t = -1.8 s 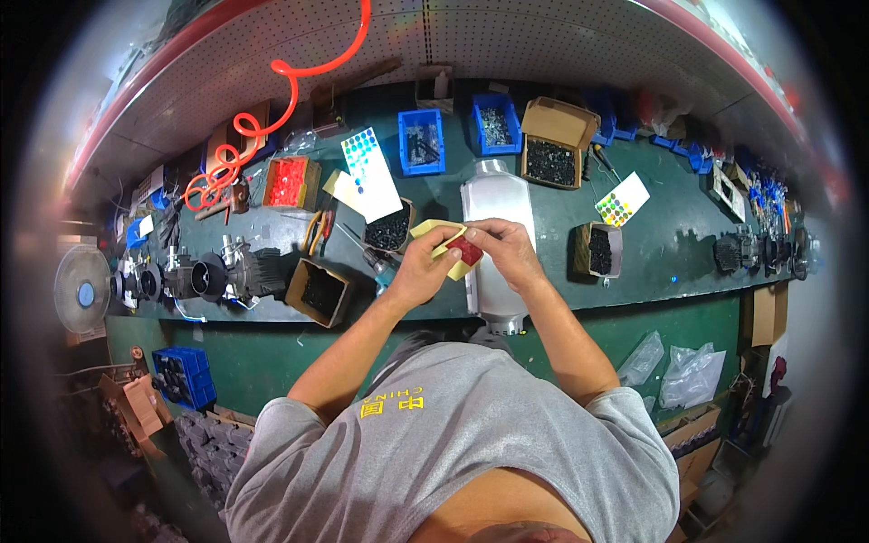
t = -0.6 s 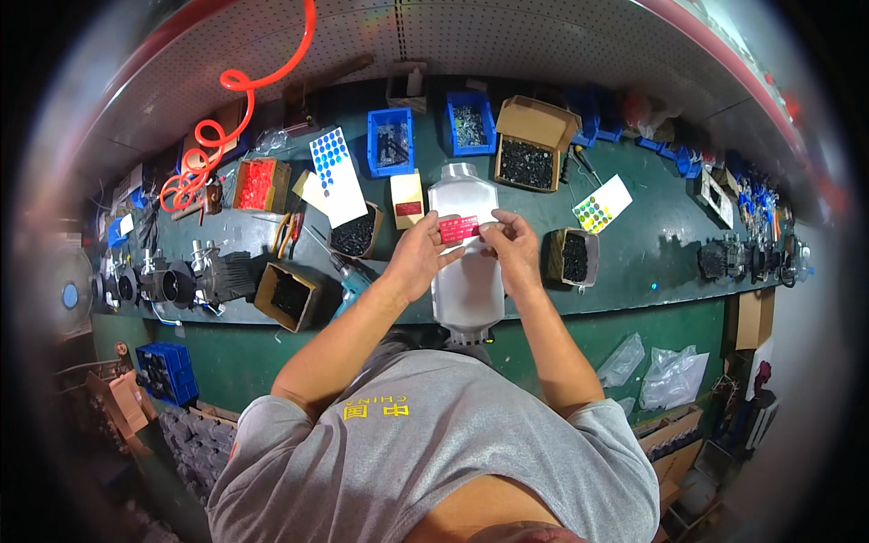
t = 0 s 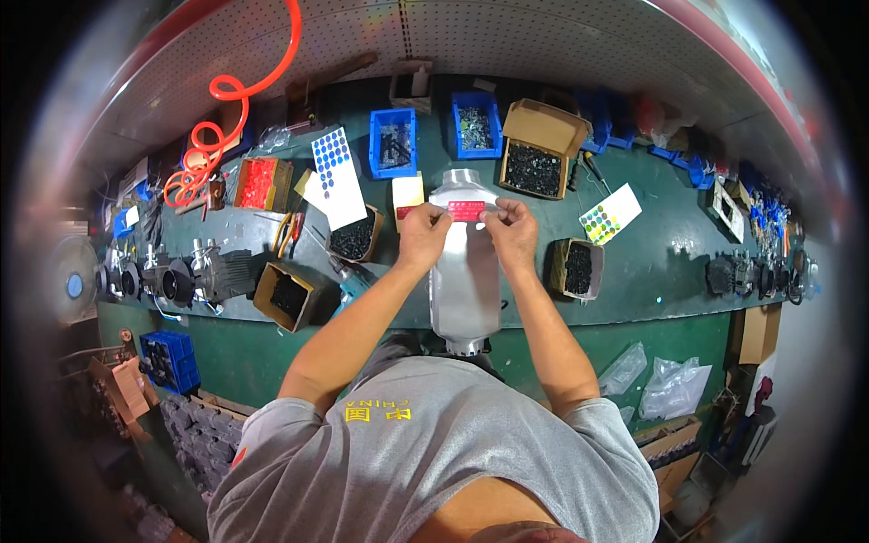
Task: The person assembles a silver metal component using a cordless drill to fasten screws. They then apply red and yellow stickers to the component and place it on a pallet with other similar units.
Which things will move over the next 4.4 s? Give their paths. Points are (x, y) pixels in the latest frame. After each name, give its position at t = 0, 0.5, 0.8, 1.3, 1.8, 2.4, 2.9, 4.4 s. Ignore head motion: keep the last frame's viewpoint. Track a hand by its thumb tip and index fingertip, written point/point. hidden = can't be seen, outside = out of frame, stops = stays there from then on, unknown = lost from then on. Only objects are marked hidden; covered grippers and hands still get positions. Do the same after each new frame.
left hand: (452, 216)/(445, 219) (455, 207)/(445, 212) (455, 208)/(444, 212) (455, 206)/(444, 214) (453, 206)/(444, 211) (453, 207)/(444, 214) (454, 207)/(444, 215) (460, 349)/(461, 340)
right hand: (486, 214)/(498, 204) (487, 207)/(501, 197) (485, 207)/(502, 197) (485, 206)/(501, 196) (483, 205)/(499, 192) (484, 206)/(502, 195) (484, 205)/(501, 194) (482, 165)/(472, 166)

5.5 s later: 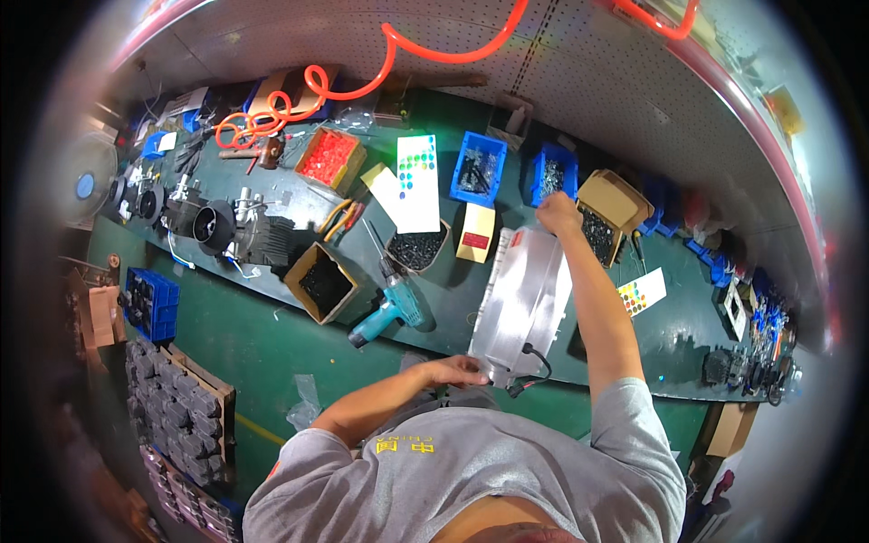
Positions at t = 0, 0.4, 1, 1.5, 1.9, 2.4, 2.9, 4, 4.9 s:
sheet of round gold stickers: (641, 293) (641, 293) (641, 293) (644, 289) (605, 311) (591, 328) (608, 318) (536, 292) (459, 312)
round gold sticker: hidden hidden hidden hidden hidden hidden (582, 297) (544, 305) (514, 310)
left hand: (481, 381)/(482, 373) (446, 310)/(443, 309) (474, 308)/(472, 310) (571, 325)/(561, 313) (605, 325)/(602, 316) (594, 337)/(590, 329) (595, 330)/(600, 289) (529, 302)/(517, 307) (450, 314)/(437, 323)
right hand: (545, 211)/(547, 207) (585, 286)/(586, 282) (629, 321)/(629, 328) (631, 308)/(632, 306) (615, 346)/(618, 333) (609, 336)/(613, 323) (627, 321)/(619, 316) (583, 322)/(587, 312) (533, 323)/(544, 316)

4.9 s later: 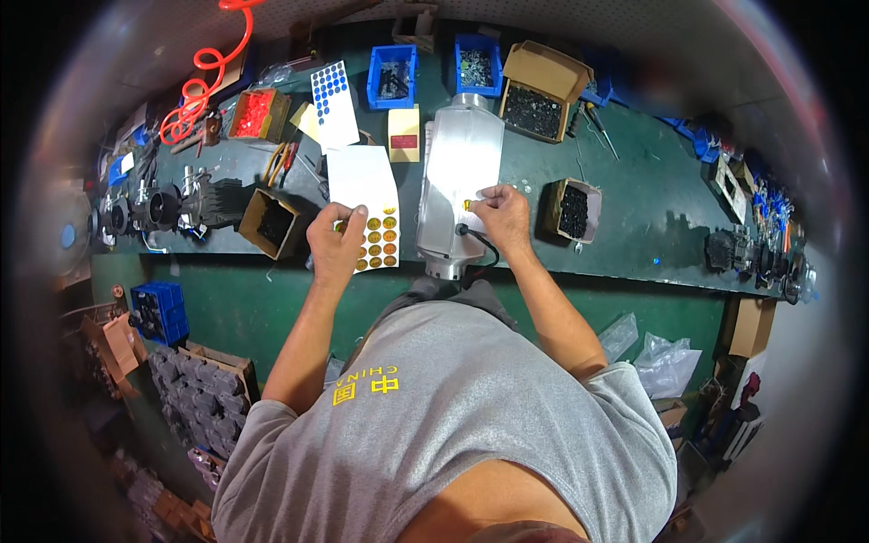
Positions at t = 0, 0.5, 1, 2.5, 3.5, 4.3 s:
sheet of round gold stickers: (365, 205) (363, 204) (363, 205) (410, 192) (607, 216) (610, 221)
sheet of silver-blue holographic stickers: (334, 106) (334, 106) (334, 106) (334, 106) (341, 106) (374, 147)
left hand: (361, 211)/(354, 224) (360, 209)/(352, 221) (361, 209)/(354, 223) (402, 204)/(394, 213) (337, 127)/(324, 131) (317, 136)/(311, 100)
right hand: (470, 206)/(483, 197) (471, 205)/(485, 196) (475, 212)/(486, 204) (479, 205)/(481, 203) (621, 246)/(631, 242) (416, 148)/(417, 124)

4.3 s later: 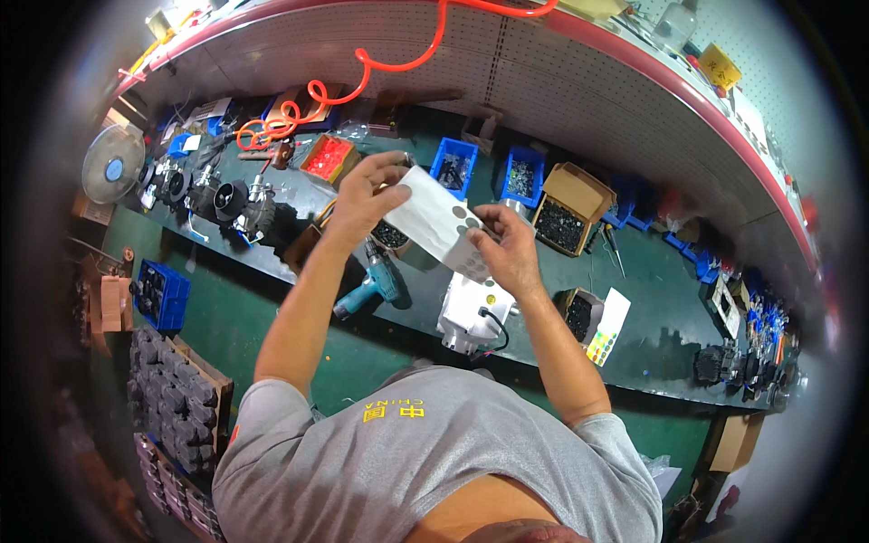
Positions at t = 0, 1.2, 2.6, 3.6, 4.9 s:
sheet of silver-blue holographic stickers: (443, 223) (469, 268) (476, 280) (406, 284) (495, 278)
oval holographic sticker: hidden (495, 258) (496, 259) (502, 278) hidden
left hand: (407, 198)/(407, 168) (475, 262)/(478, 246) (485, 264)/(483, 269) (407, 267)/(408, 273) (483, 279)/(491, 245)
right hand: (472, 233)/(477, 214) (503, 252)/(496, 256) (503, 265)/(506, 249) (503, 281)/(518, 270) (513, 299)/(515, 289)

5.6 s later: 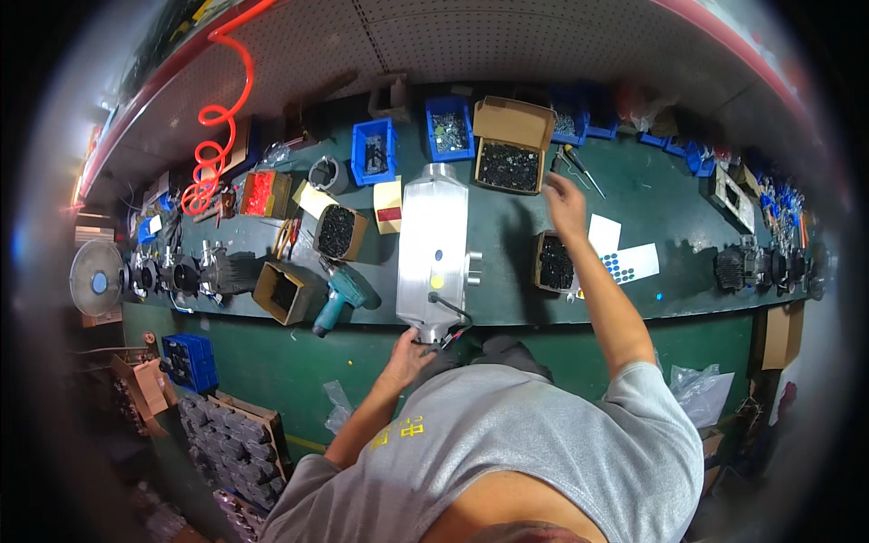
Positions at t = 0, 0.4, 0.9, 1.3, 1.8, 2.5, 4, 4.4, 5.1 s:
silver metal heater unit: (433, 252) (438, 254) (454, 243) (473, 216) (519, 206) (534, 223) (506, 234) (482, 244) (301, 397)
round gold sticker: (436, 281) (440, 281) (484, 230) hidden hidden hidden hidden hidden (285, 448)
oval holographic sticker: (439, 255) (441, 254) hidden hidden hidden hidden hidden hidden (304, 374)
left hand: (414, 329)/(424, 325) (410, 325)/(427, 317) (424, 298)/(396, 248) (458, 221)/(434, 182) (513, 178)/(481, 143) (552, 203)/(552, 170) (516, 256)/(506, 206) (451, 280)/(414, 251) (267, 463)/(265, 439)
right hand: (548, 189)/(552, 175) (446, 161)/(441, 160) (522, 179)/(501, 196) (527, 181)/(519, 191) (563, 193)/(557, 199) (540, 274)/(529, 267) (524, 194)/(507, 201) (510, 189)/(499, 203) (310, 272)/(319, 285)

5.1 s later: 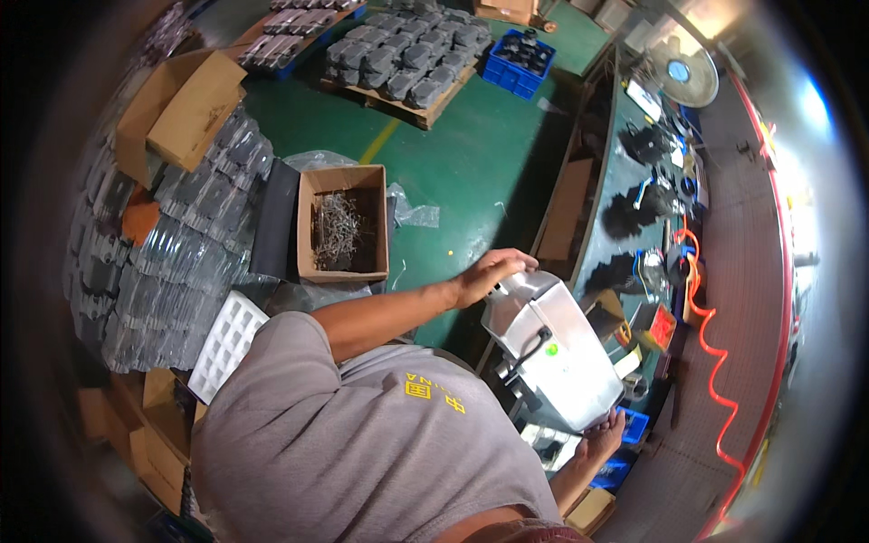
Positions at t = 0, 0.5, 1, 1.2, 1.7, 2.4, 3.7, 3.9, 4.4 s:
silver metal heater unit: (554, 350) (547, 207) (514, 107) (488, 78) (412, 19) (279, 15) (201, 29) stops
round gold sticker: (551, 349) (543, 202) (507, 105) (480, 78) (410, 17) (274, 19) (195, 31) (199, 27) (205, 23)
oval holographic sticker: (570, 367) (564, 214) (528, 108) (500, 77) (426, 14) (284, 11) (203, 27) stops
left hand: (520, 265)/(535, 268) (486, 135)/(499, 144) (448, 75)/(459, 81) (423, 55)/(433, 59) (360, 9)/(366, 10) (237, 32)/(243, 32) (178, 38)/(184, 38) (189, 25)/(193, 28) (206, 15)/(206, 19)
right hand: (623, 412)/(608, 402) (630, 247)/(621, 248) (586, 121)/(587, 128) (556, 86)/(554, 89) (471, 17)/(471, 19) outside (226, 13)/(227, 16) (223, 17)/(223, 21) (214, 28)/(214, 32)

